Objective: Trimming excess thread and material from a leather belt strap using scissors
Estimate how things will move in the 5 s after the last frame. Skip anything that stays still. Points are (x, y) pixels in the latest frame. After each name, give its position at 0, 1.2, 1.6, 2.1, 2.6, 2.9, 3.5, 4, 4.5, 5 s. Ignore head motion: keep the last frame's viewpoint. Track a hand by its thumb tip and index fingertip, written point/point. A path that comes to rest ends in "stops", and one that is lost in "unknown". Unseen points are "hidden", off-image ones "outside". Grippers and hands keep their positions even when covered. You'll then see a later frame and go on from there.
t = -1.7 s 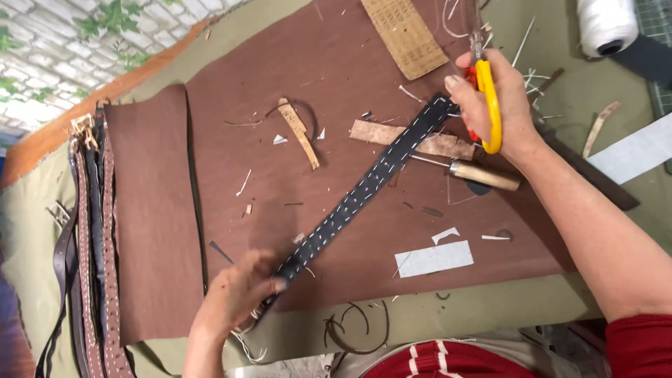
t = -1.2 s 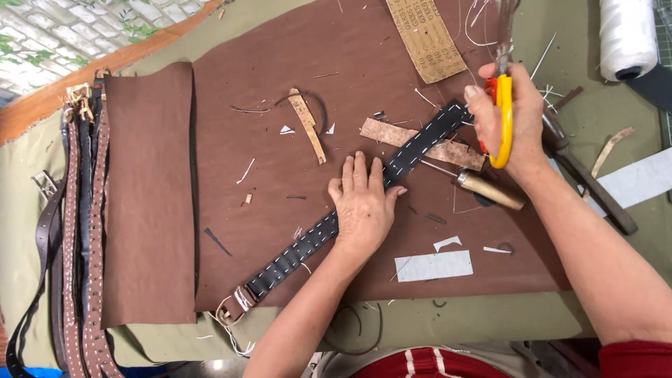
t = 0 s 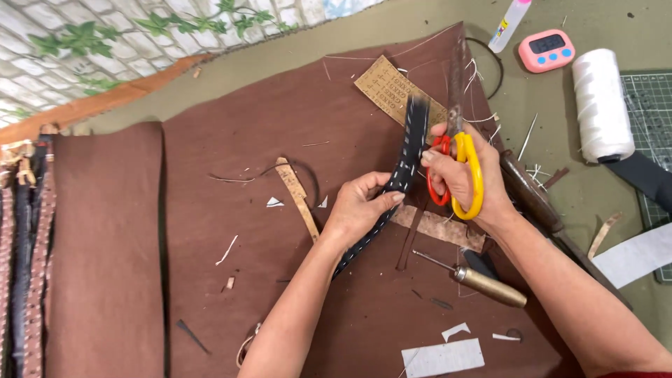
scissors with red and yellow handles: (455, 133) (441, 200) (441, 200) (440, 199) (438, 203) (435, 213) (438, 199) (434, 200) stops
black leather belt with white stitching: (383, 210) (342, 204) (342, 206) (342, 207) (341, 209) (345, 211) (340, 206) (344, 208) (342, 208) (337, 206)
left hand: (401, 197)/(401, 179) (356, 170)/(363, 158) (355, 169)/(362, 162) (355, 169)/(362, 164) (353, 169)/(360, 171) (364, 173)/(369, 175) (351, 164)/(357, 166) (352, 166)/(358, 169) (353, 168)/(354, 180) (350, 164)/(354, 176)
right hand: (426, 153)/(435, 130) (453, 213)/(438, 219) (448, 212)/(443, 220) (446, 209)/(429, 217) (439, 219)/(453, 223) (436, 230)/(426, 234) (444, 205)/(422, 213) (438, 218)/(450, 221) (432, 221)/(441, 226) (434, 208)/(417, 226)

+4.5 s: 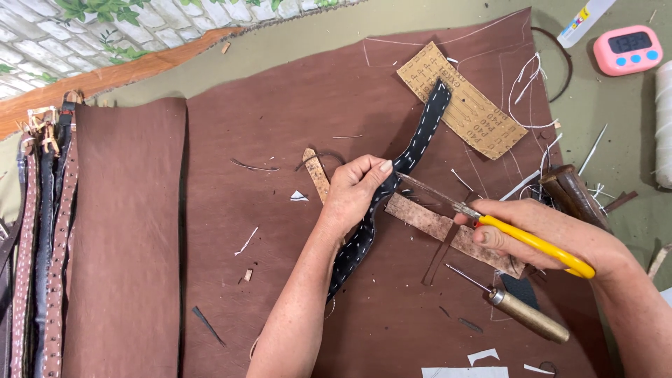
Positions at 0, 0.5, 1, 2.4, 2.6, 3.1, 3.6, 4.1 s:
scissors with red and yellow handles: (476, 216) (477, 215) (474, 211) (470, 224) (470, 225) (466, 233) (463, 241) (460, 227)
black leather belt with white stitching: (372, 208) (367, 205) (377, 203) (359, 208) (358, 210) (350, 214) (349, 214) (357, 211)
left hand: (389, 165)/(388, 178) (386, 161)/(389, 175) (385, 158)/(389, 167) (381, 166)/(376, 185) (381, 169)/(376, 187) (376, 174)/(369, 192) (372, 171)/(382, 187) (376, 172)/(378, 172)
right hand: (473, 234)/(481, 239) (476, 220)/(453, 236) (466, 221)/(452, 230) (469, 227)/(457, 253) (469, 231)/(459, 255) (465, 243)/(457, 259) (469, 255)/(450, 268) (470, 233)/(446, 251)

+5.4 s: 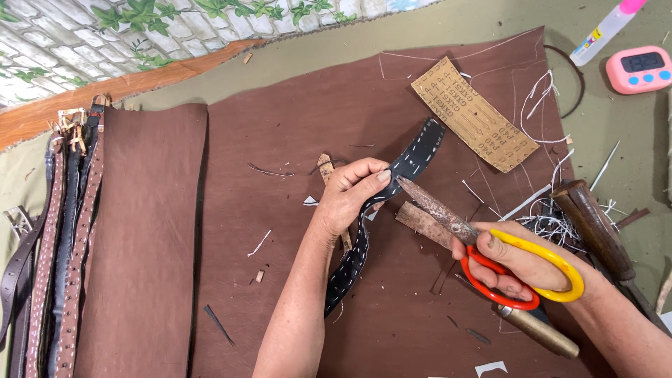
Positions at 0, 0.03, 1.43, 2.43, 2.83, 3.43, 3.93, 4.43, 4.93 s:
scissors with red and yellow handles: (472, 236) (473, 236) (479, 247) (543, 372) outside outside outside outside outside
black leather belt with white stitching: (364, 213) (364, 213) (377, 228) (443, 366) outside outside outside outside outside
left hand: (387, 175)/(395, 180) (387, 175)/(394, 181) (401, 199)/(410, 178) (451, 362)/(446, 341) outside/(447, 369) outside/(400, 371) outside outside outside
right hand: (481, 239)/(458, 260) (481, 239)/(458, 261) (499, 248)/(469, 277) (479, 369)/(514, 320) outside/(484, 349) outside outside outside outside

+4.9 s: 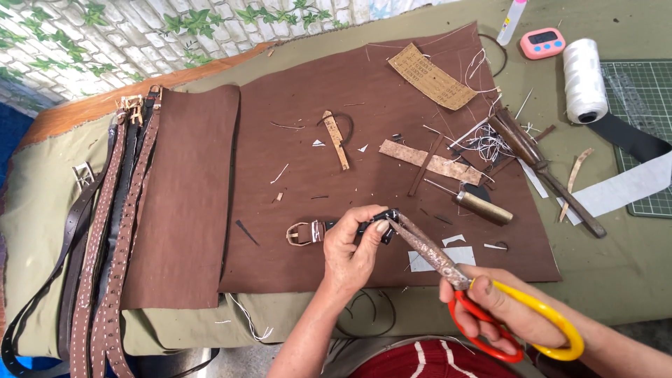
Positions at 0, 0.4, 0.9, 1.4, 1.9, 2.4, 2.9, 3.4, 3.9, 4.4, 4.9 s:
scissors with red and yellow handles: (465, 285) (460, 285) (441, 291) (443, 299) (457, 306) (449, 299) (446, 299) (428, 189) (406, 132) (410, 140) (411, 138)
black leather belt with white stitching: (378, 224) (383, 228) (377, 226) (380, 226) (386, 231) (376, 231) (377, 229) (372, 162) (372, 136) stops
left hand: (383, 223)/(385, 213) (383, 227)/(383, 216) (378, 230)/(378, 221) (381, 233)/(383, 225) (379, 235)/(383, 229) (376, 240)/(380, 231) (383, 239)/(383, 226) (374, 121)/(374, 110) (361, 101)/(362, 95) stops
right hand: (474, 281)/(447, 303) (448, 303)/(465, 298) (435, 302)/(427, 299) (450, 305)/(422, 309) (447, 314)/(444, 322) (430, 308)/(438, 309) (442, 311)/(437, 320) (408, 198)/(414, 212) (394, 132)/(404, 154) (404, 140)/(401, 156) (409, 133)/(400, 157)

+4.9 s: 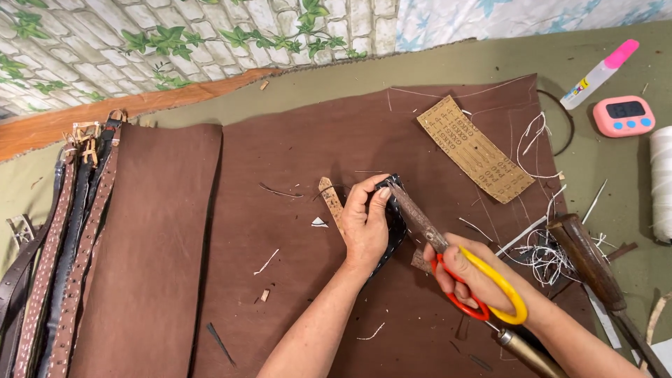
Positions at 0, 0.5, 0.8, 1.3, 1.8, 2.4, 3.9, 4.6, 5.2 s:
scissors with red and yellow handles: (445, 249) (448, 250) (449, 252) (450, 257) (450, 257) (457, 261) (463, 241) (460, 246) (459, 253)
black leather belt with white stitching: (394, 227) (396, 230) (397, 231) (398, 234) (399, 232) (397, 231) (407, 225) stops
left hand: (383, 189)/(387, 179) (389, 193)/(392, 182) (390, 194)/(393, 183) (394, 198)/(398, 189) (394, 198)/(396, 188) (382, 196)/(386, 187) (400, 205)/(398, 194) (402, 207)/(403, 203) (406, 210)/(405, 203)
right hand: (446, 248)/(427, 265) (437, 251)/(440, 272) (441, 258)/(434, 271) (435, 263)/(452, 281) (454, 248)/(442, 280) (481, 255)/(443, 284) (444, 265)/(462, 216) (454, 265)/(459, 222) (459, 267)/(461, 230)

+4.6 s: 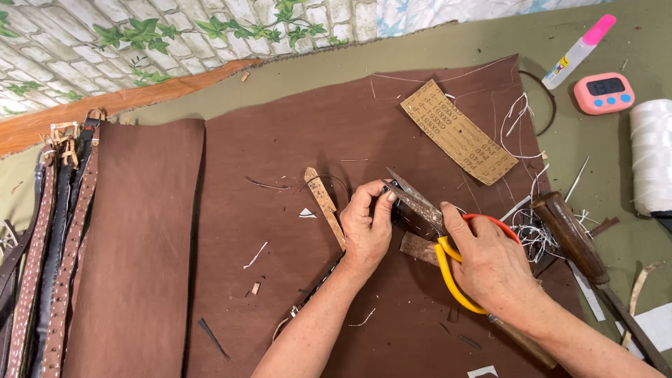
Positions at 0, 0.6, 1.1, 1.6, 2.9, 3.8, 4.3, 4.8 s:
scissors with red and yellow handles: (446, 229) (446, 236) (445, 233) (449, 222) (498, 185) (513, 190) (490, 193) (449, 243)
black leather belt with white stitching: (395, 212) (396, 213) (395, 213) (397, 210) (442, 227) (442, 234) (392, 233) (392, 228)
left hand: (388, 192)/(388, 189) (392, 196)/(391, 189) (392, 195)/(391, 188) (396, 189)/(395, 180) (457, 240)/(458, 214) (455, 239)/(455, 232) (389, 183)/(392, 176) (381, 183)/(381, 170)
right hand: (441, 248)/(445, 205) (447, 250)/(448, 213) (444, 243)/(450, 215) (437, 231)/(438, 213) (466, 200)/(471, 170) (473, 208)/(495, 174) (493, 203)/(463, 194) (447, 245)/(430, 260)

